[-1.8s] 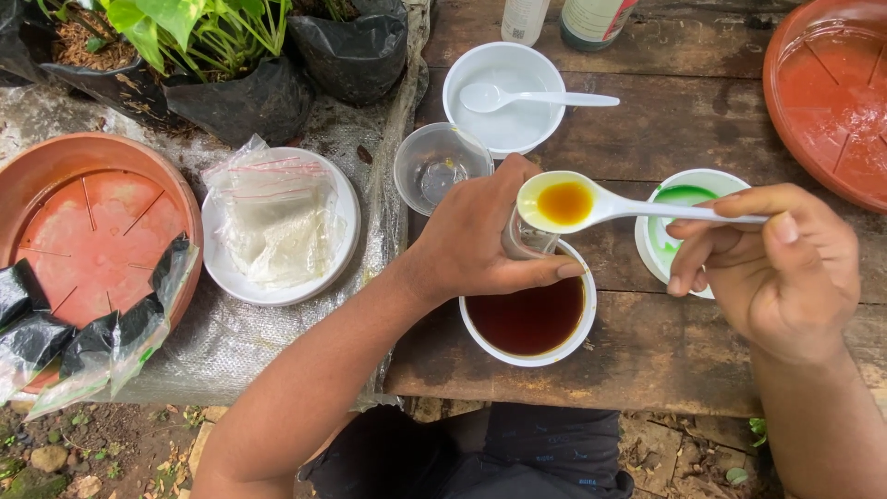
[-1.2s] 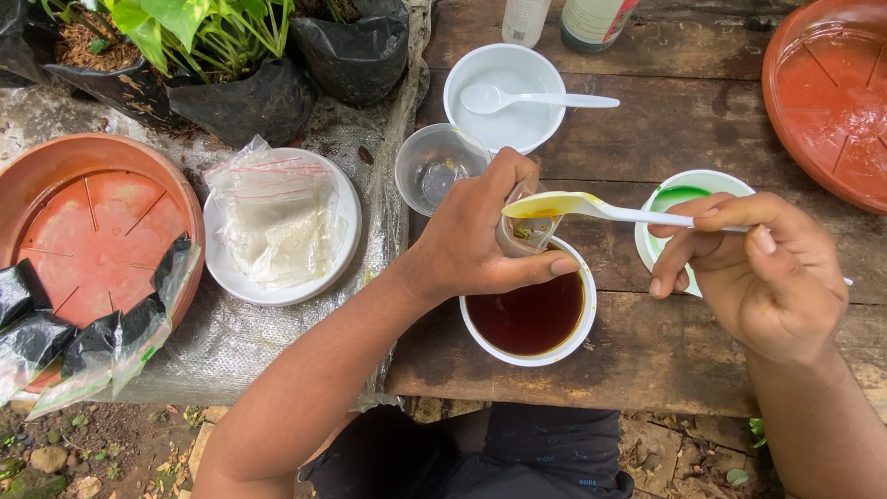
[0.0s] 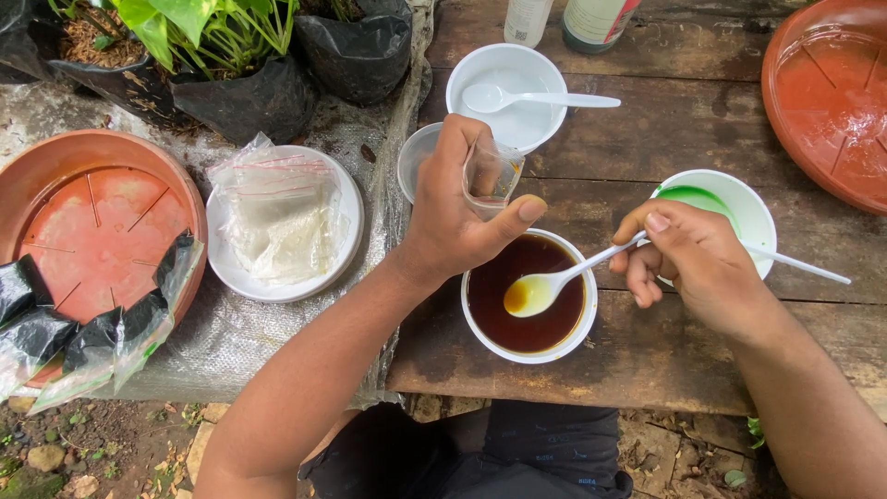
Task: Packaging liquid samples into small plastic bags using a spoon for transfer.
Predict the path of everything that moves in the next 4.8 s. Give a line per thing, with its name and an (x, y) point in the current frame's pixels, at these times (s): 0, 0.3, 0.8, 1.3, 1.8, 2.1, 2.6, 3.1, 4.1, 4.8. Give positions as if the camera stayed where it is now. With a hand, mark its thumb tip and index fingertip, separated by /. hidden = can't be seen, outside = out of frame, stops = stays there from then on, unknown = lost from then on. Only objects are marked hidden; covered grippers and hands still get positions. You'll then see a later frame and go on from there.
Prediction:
white plastic spoon with yellow stain: (578, 269) (576, 254) (584, 252) (601, 275) (656, 238) (654, 225) (657, 234) (653, 201) (672, 199) (583, 261)
small clear zip bag: (491, 177) (494, 178) (495, 178) (502, 180) (532, 213) (517, 192) (504, 180) (524, 213) (506, 191) (498, 187)
left hand: (538, 204)/(488, 169) (541, 204)/(490, 171) (542, 208)/(492, 171) (549, 209)/(495, 172) (574, 257)/(523, 199) (564, 226)/(512, 188) (550, 206)/(496, 173) (574, 252)/(523, 197) (551, 228)/(505, 184) (544, 221)/(495, 177)
right hand: (648, 214)/(620, 245) (649, 212)/(618, 237) (667, 201)/(637, 232) (698, 224)/(660, 251) (792, 208)/(748, 225) (791, 211)/(747, 224) (793, 220)/(745, 232) (795, 209)/(731, 213) (807, 170)/(750, 190) (638, 215)/(618, 246)

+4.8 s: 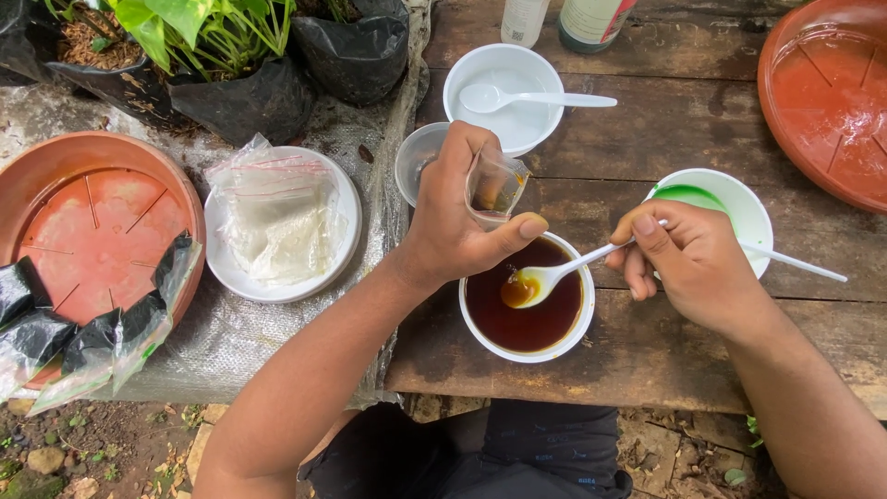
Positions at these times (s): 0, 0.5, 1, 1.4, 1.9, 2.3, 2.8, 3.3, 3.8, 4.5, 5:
white plastic spoon with yellow stain: (581, 261) (583, 251) (617, 278) (642, 218) (632, 208) (655, 202) (549, 323) stops
small clear zip bag: (495, 187) (496, 186) (517, 194) (522, 227) (533, 225) (524, 219) (473, 282) (466, 362) (587, 303) (596, 299) (598, 295)
left hand: (541, 222)/(492, 177) (543, 221)/(494, 178) (564, 232)/(507, 185) (578, 264)/(530, 203) (575, 267)/(529, 205) (569, 264)/(520, 202) (572, 340)/(461, 236) (478, 452)/(409, 332) (366, 383)/(354, 376) (336, 367)/(332, 365) (314, 360)/(313, 360)
right hand: (636, 215)/(616, 246) (642, 210)/(621, 237) (731, 226)/(697, 252) (773, 213)/(721, 217) (758, 232)/(710, 220) (791, 212)/(734, 208) (600, 281)/(605, 240) (507, 353)/(519, 339) (612, 306)/(606, 300) (628, 293)/(623, 293) (630, 290)/(623, 283)

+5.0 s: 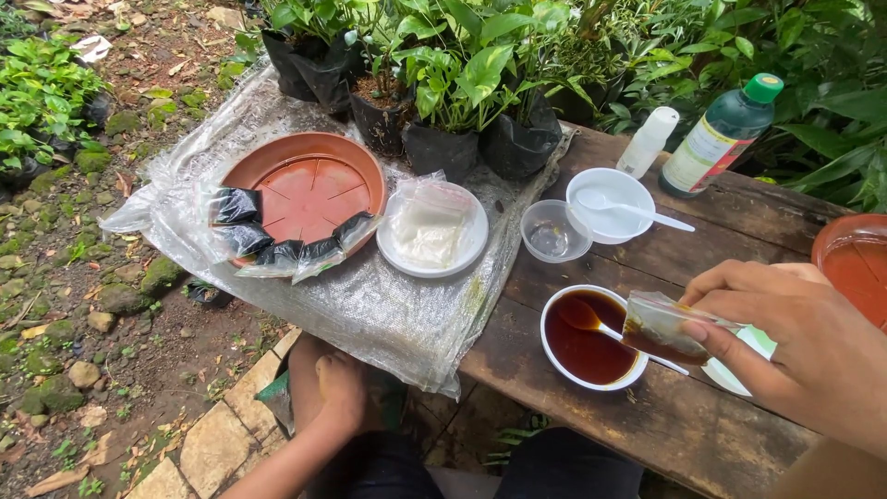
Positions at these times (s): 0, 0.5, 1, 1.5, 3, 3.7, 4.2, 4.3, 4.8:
small clear zip bag: (665, 330) (666, 332) (640, 325) (556, 309) (536, 337) stops
left hand: (365, 368)/(364, 368) (357, 366)/(358, 368) (424, 460)/(415, 447) (583, 356)/(535, 282) (565, 364)/(536, 324) (566, 363)/(540, 326) stops
right hand: (693, 324)/(685, 331) (692, 326)/(686, 340) (660, 321)/(661, 337) (571, 313)/(593, 337) (635, 380)/(650, 358) (681, 342)/(674, 348) (682, 341)/(674, 348) (683, 341)/(675, 349) (686, 342)/(683, 359)

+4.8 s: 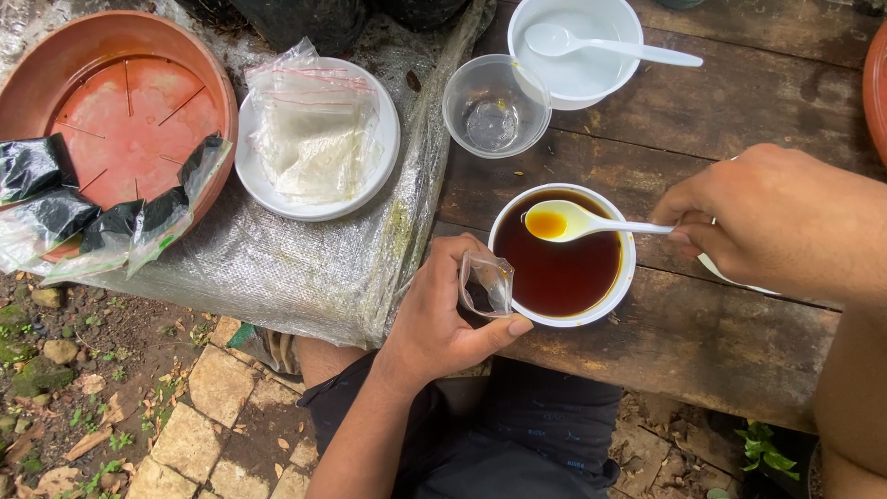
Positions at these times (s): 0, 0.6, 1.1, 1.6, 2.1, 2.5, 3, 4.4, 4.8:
white plastic spoon with yellow stain: (613, 226) (590, 245) (561, 268) (580, 244) (603, 243) (600, 239) (601, 228) (552, 261) (626, 223)
right hand: (684, 234)/(679, 255) (674, 269)/(639, 241) (648, 284)/(613, 254) (669, 265)/(628, 241) (682, 234)/(667, 246) (673, 230)/(660, 240) (676, 218)/(660, 234) (649, 270)/(614, 242) (711, 213)/(689, 215)

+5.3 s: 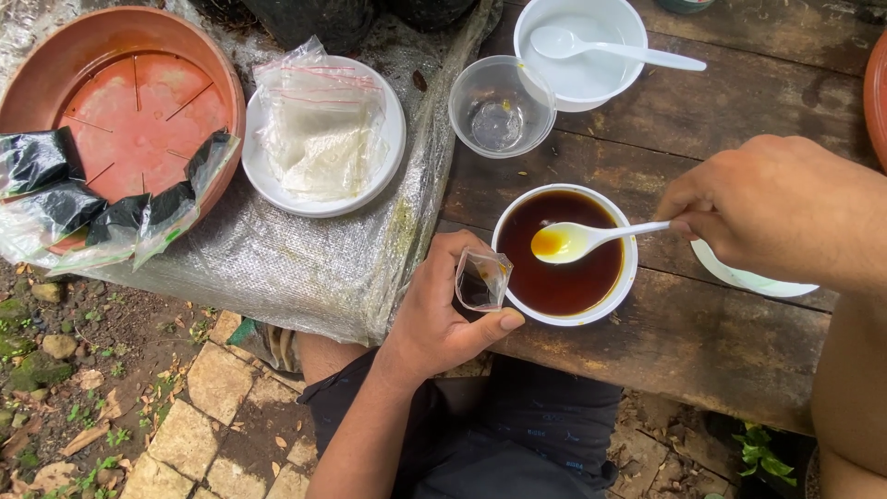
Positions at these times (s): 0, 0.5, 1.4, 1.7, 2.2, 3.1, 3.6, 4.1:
white plastic spoon with yellow stain: (608, 233) (613, 212) (568, 237) (623, 221) (600, 233) (602, 223) (574, 227) (571, 229)
right hand: (683, 218)/(667, 224) (693, 209)/(664, 205) (662, 244)/(629, 221) (711, 207)/(691, 216) (680, 211)/(663, 221) (681, 206)/(666, 222) (667, 227)/(639, 206) (674, 231)/(636, 208)

